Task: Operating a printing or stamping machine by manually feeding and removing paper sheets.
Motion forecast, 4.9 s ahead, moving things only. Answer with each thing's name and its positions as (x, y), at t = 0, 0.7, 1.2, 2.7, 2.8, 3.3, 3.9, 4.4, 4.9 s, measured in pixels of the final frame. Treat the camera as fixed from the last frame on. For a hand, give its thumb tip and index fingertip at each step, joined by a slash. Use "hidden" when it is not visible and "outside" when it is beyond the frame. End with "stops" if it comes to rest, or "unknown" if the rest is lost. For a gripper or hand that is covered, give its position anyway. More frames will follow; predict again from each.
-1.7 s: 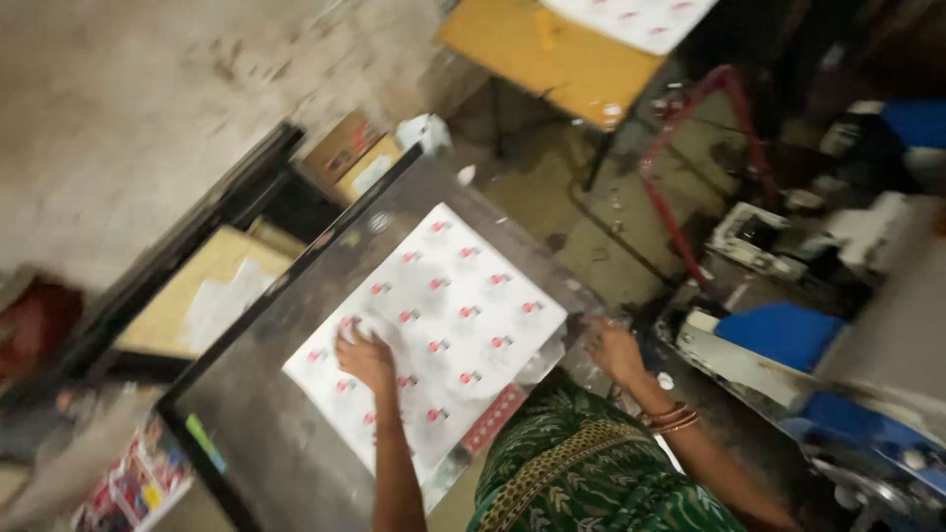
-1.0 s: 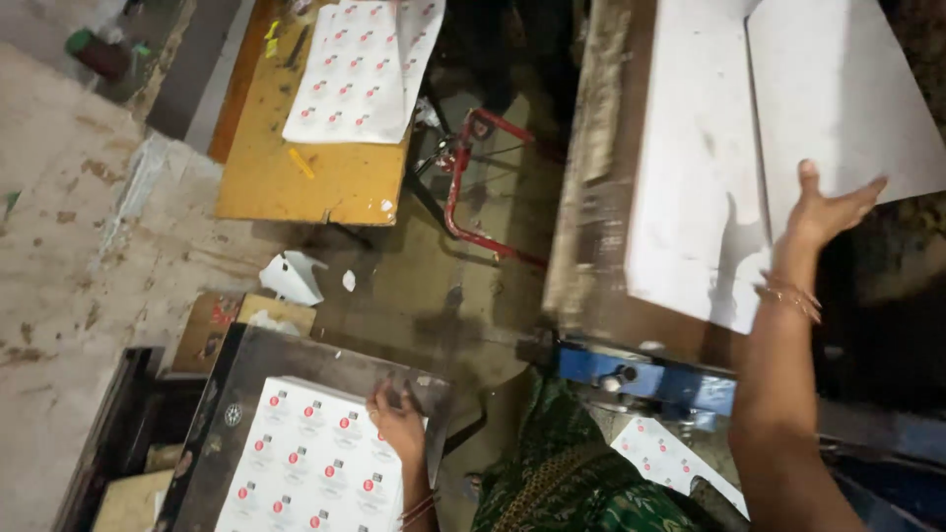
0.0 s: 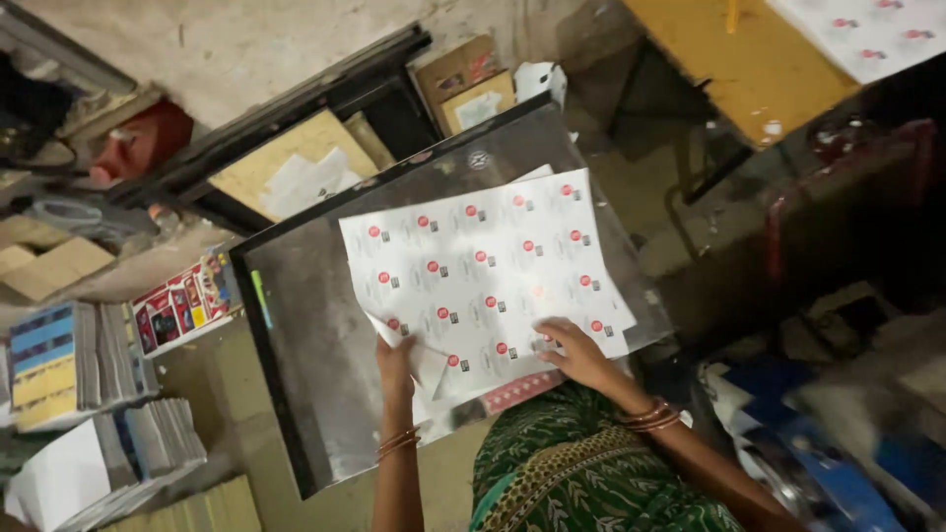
white sheet with red logos: (476, 284) (484, 282) (511, 292) hidden hidden hidden hidden hidden hidden
white sheet with red logos: hidden hidden hidden hidden hidden hidden outside outside (485, 301)
left hand: (413, 336)/(399, 320) (402, 342)/(377, 336) (564, 312)/(557, 294) (378, 252)/(357, 236) (385, 250)/(378, 243) (440, 252)/(426, 239) (631, 306)/(628, 287) (659, 340)/(651, 309) (397, 321)/(393, 315)
right hand: (541, 352)/(537, 324) (623, 335)/(637, 298) outside (611, 347)/(633, 278) (619, 341)/(639, 284) (650, 354)/(663, 333) outside (793, 341)/(802, 333) (584, 354)/(583, 324)

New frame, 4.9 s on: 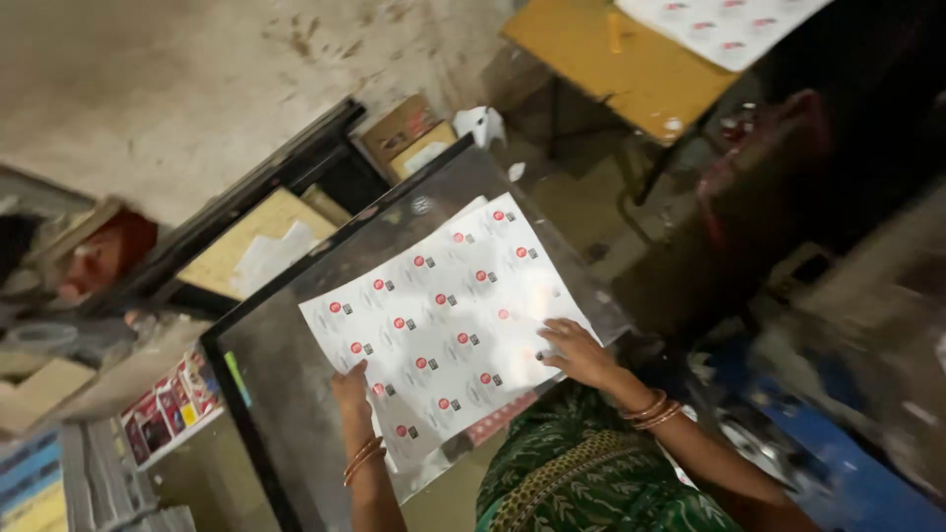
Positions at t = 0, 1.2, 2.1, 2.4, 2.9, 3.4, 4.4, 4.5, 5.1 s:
white sheet with red logos: hidden hidden hidden hidden hidden hidden (680, 245) (617, 245) (452, 315)
left hand: (367, 355)/(362, 350) (352, 294)/(329, 282) (354, 301)/(333, 291) (354, 300)/(333, 292) (358, 303)/(339, 298) (459, 304)/(445, 295) (605, 291)/(598, 284) (540, 284)/(534, 286) (337, 320)/(299, 320)
right hand: (545, 357)/(540, 329) (401, 371)/(389, 329) (452, 381)/(443, 339) (528, 311)/(542, 275) (587, 270)/(591, 275) outside (618, 339)/(625, 318) (605, 341)/(610, 315) (542, 332)/(544, 283)

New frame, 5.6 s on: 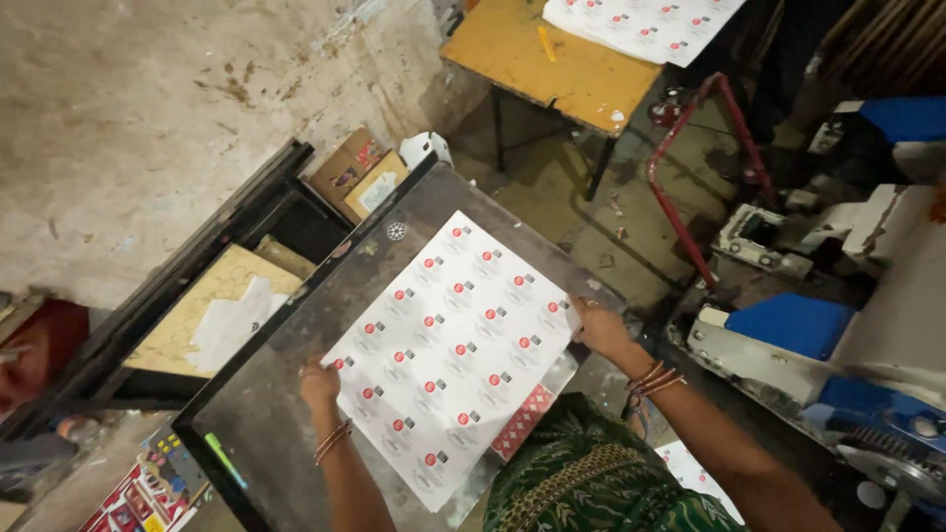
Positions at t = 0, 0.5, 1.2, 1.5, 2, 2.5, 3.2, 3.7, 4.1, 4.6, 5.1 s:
white sheet with red logos: hidden hidden outside outside hidden hidden outside (844, 260) (501, 319) (467, 327) (465, 333)
left hand: (333, 364)/(320, 353) (449, 345)/(438, 334) (470, 344)/(460, 335) (469, 345)/(457, 337) (468, 343)/(455, 335) (467, 339)/(455, 332) (657, 312)/(657, 301) (694, 322)/(674, 294) (399, 360)/(392, 354) (344, 354)/(317, 345) (394, 333)/(375, 327)
right hand: (577, 336)/(577, 294) (645, 419)/(645, 410) (673, 434)/(677, 427) (661, 430)/(666, 422) (647, 421)/(649, 416) (671, 405)/(673, 400) outside (749, 276)/(753, 270) (590, 351)/(576, 324) (595, 323)/(595, 281) (667, 351)/(636, 298)

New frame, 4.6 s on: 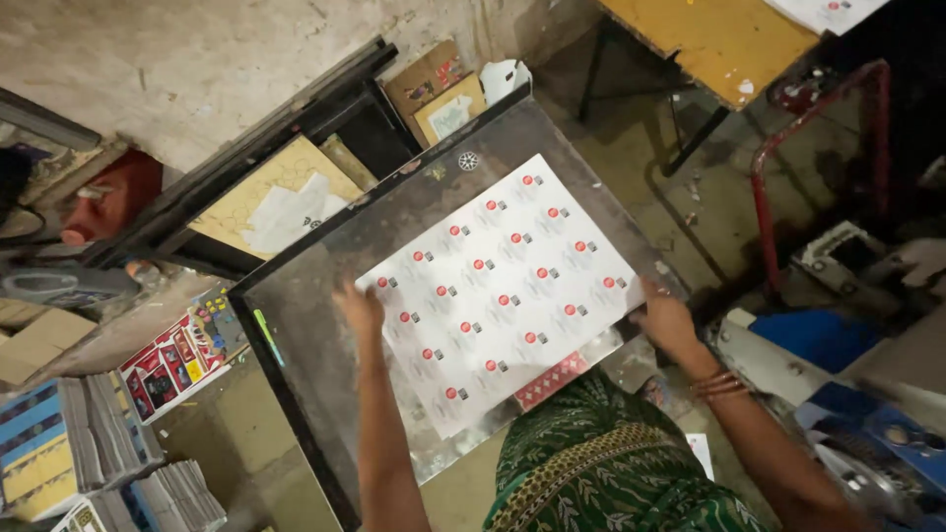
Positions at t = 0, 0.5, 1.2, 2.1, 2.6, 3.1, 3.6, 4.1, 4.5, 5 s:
white sheet with red logos: hidden hidden outside (516, 290) (525, 301) (560, 307) (560, 307) (560, 307) hidden hidden
white sheet with red logos: hidden hidden hidden hidden hidden hidden outside (933, 320) (547, 287) (527, 302)
left hand: (369, 286)/(345, 271) (421, 279)/(403, 268) (652, 307)/(651, 291) (416, 328)/(408, 325) (390, 280)/(386, 278) (531, 280)/(516, 262) (709, 300)/(707, 282) (778, 346)/(759, 304) (448, 321)/(430, 318) (401, 281)/(386, 266)
right hand: (631, 319)/(644, 275) (702, 389)/(685, 319) outside (616, 353)/(612, 323) (662, 329)/(657, 280) (722, 356)/(728, 334) outside (793, 334)/(796, 309) (657, 358)/(648, 338) (664, 345)/(675, 277)

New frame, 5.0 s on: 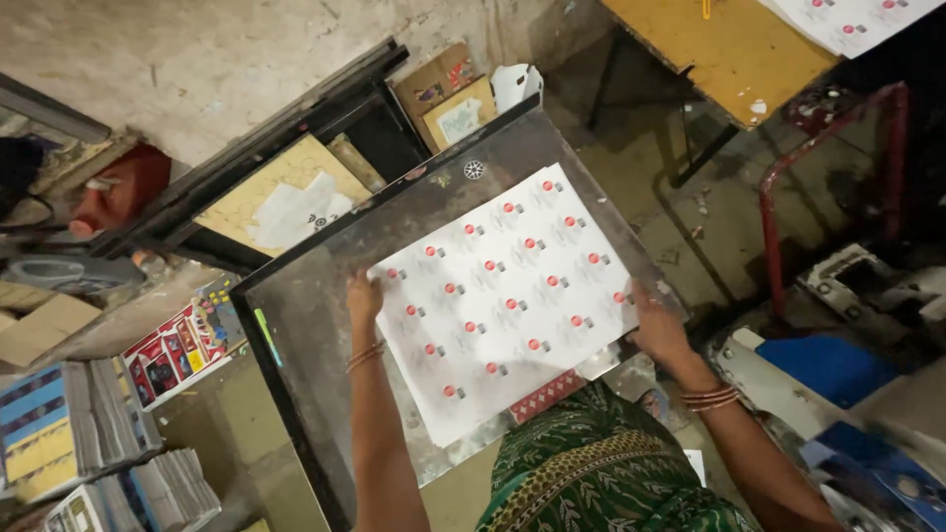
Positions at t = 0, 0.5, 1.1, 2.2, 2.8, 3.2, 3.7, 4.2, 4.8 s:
white sheet with red logos: hidden hidden outside (488, 307) (493, 307) (496, 276) (496, 276) (496, 276) hidden
white sheet with red logos: hidden hidden hidden hidden hidden hidden outside (730, 252) (511, 298)
left hand: (378, 276)/(364, 262) (435, 265)/(421, 253) (675, 304)/(674, 286) (381, 327)/(356, 323) (386, 280)/(364, 273) (644, 316)/(643, 294) (705, 314)/(705, 294) (590, 286)/(571, 275) (378, 309)/(344, 304)
right hand: (626, 341)/(637, 275) (652, 344)/(667, 309) outside (611, 360)/(605, 314) (631, 337)/(642, 297) (886, 400)/(873, 401) outside (648, 369)/(643, 328) (641, 350)/(650, 280)

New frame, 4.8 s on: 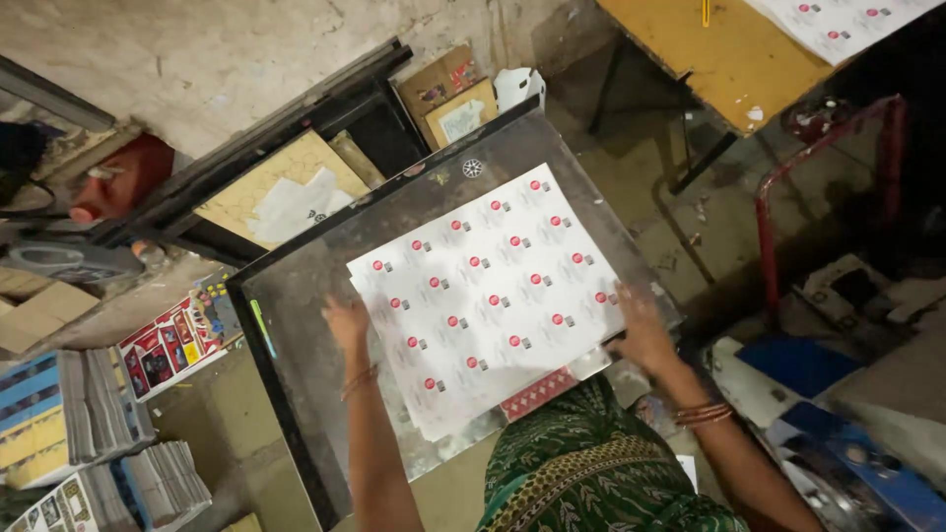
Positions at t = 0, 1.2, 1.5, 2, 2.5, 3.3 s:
left hand: (357, 298)/(324, 292) (592, 279)/(583, 267) (690, 295)/(685, 280) (747, 227)/(732, 214) (725, 345)/(734, 298) (416, 230)/(419, 210)
right hand: (607, 348)/(618, 279) outside (937, 334)/outside (843, 237)/(904, 243) (765, 274)/(764, 262) outside

